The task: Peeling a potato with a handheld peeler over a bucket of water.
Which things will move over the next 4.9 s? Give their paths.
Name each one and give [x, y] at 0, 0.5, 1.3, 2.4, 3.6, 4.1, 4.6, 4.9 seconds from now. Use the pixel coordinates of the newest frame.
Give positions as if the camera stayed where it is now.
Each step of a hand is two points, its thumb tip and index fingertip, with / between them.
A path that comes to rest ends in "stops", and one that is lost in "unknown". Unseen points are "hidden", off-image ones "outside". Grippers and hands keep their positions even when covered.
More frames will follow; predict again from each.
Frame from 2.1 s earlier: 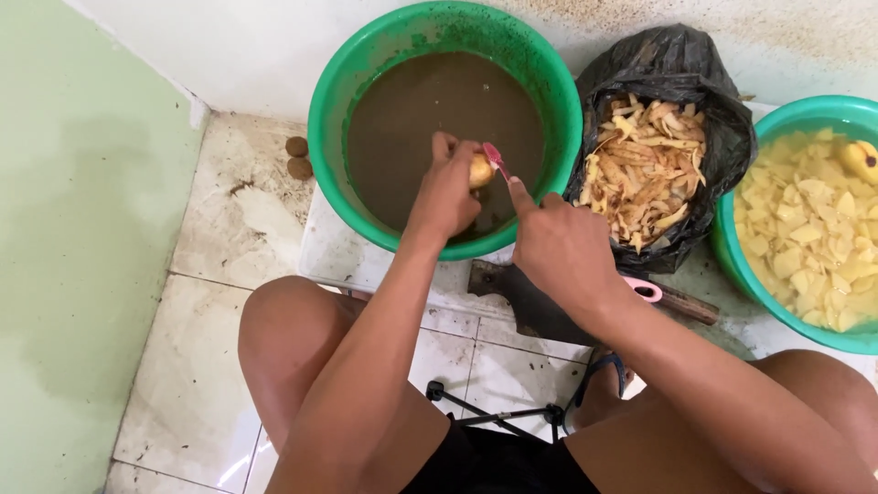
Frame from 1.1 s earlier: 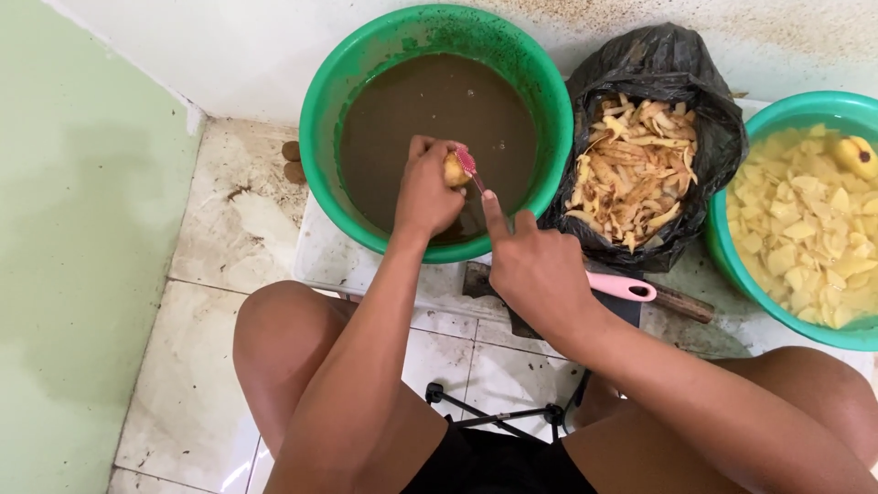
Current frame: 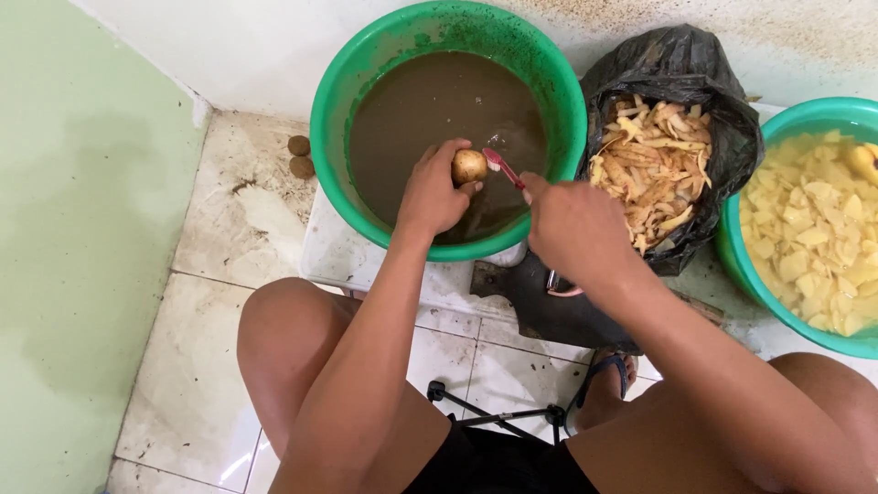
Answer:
small yellow potato: [469, 166] [477, 150] [490, 191] [500, 208] [486, 177] [501, 167] [496, 172] [491, 172]
pink toothbrush: [517, 181] [517, 171] [553, 195] [557, 191] [556, 203] [538, 196] [534, 197] [540, 181]
left hand: [478, 184]/[468, 146] [498, 170]/[478, 138] [513, 225]/[504, 170] [518, 233]/[515, 183] [507, 197]/[503, 154] [515, 196]/[517, 146] [514, 195]/[509, 149] [515, 193]/[503, 149]
right hand: [542, 195]/[522, 185] [539, 207]/[525, 171] [588, 213]/[570, 190] [587, 207]/[578, 187] [575, 220]/[573, 203] [566, 214]/[555, 199] [558, 213]/[549, 204] [560, 198]/[563, 203]

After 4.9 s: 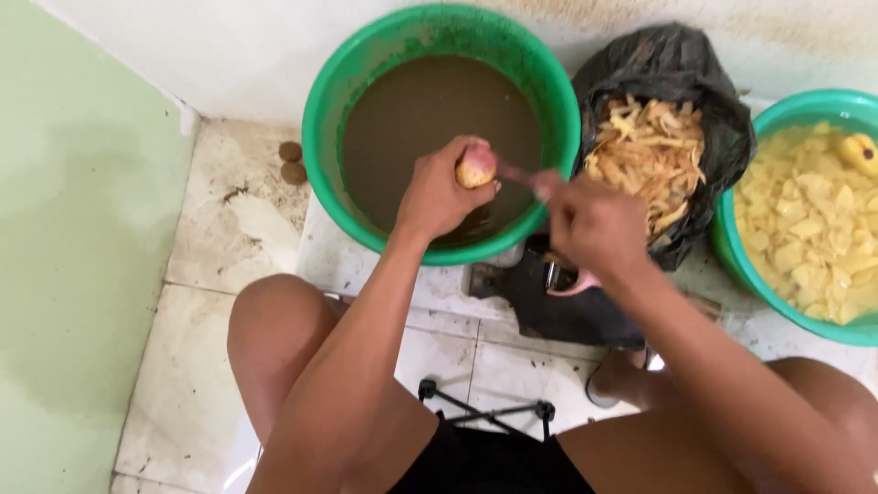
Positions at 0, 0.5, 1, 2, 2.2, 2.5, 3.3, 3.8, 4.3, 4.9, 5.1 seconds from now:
small yellow potato: [475, 169] [468, 165] [472, 166] [456, 166] [473, 171] [480, 174] [481, 169] [477, 166] [474, 167] [470, 161] [463, 158]
pink toothbrush: [524, 177] [519, 179] [517, 186] [557, 174] [552, 189] [520, 196] [518, 197] [511, 196] [508, 195] [516, 176] [544, 169]
left hand: [499, 189]/[486, 146] [489, 186]/[476, 143] [497, 190]/[480, 151] [472, 195]/[460, 148] [490, 199]/[477, 154] [497, 202]/[486, 160] [496, 198]/[485, 152] [492, 194]/[479, 153] [495, 194]/[483, 153] [496, 186]/[477, 147] [489, 188]/[466, 144]
right hand: [544, 193]/[547, 198] [536, 191]/[544, 204] [535, 205]/[533, 192] [581, 191]/[582, 179] [579, 212]/[563, 190] [549, 211]/[531, 197] [541, 212]/[531, 204] [528, 212]/[526, 215] [527, 211]/[529, 220] [536, 198]/[531, 197] [566, 181]/[561, 166]

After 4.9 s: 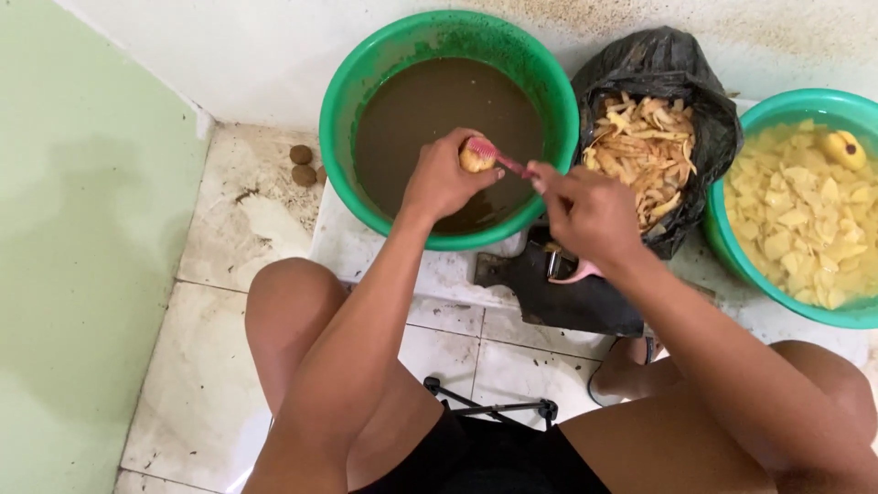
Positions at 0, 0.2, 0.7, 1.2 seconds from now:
pink toothbrush: [520, 169] [546, 163] [511, 174] [546, 159]
left hand: [501, 178]/[483, 142] [494, 179]/[473, 139] [483, 171]/[460, 123] [482, 177]/[464, 131]
right hand: [539, 189]/[534, 189] [567, 174]/[562, 161] [527, 171]/[533, 175] [568, 175]/[564, 163]

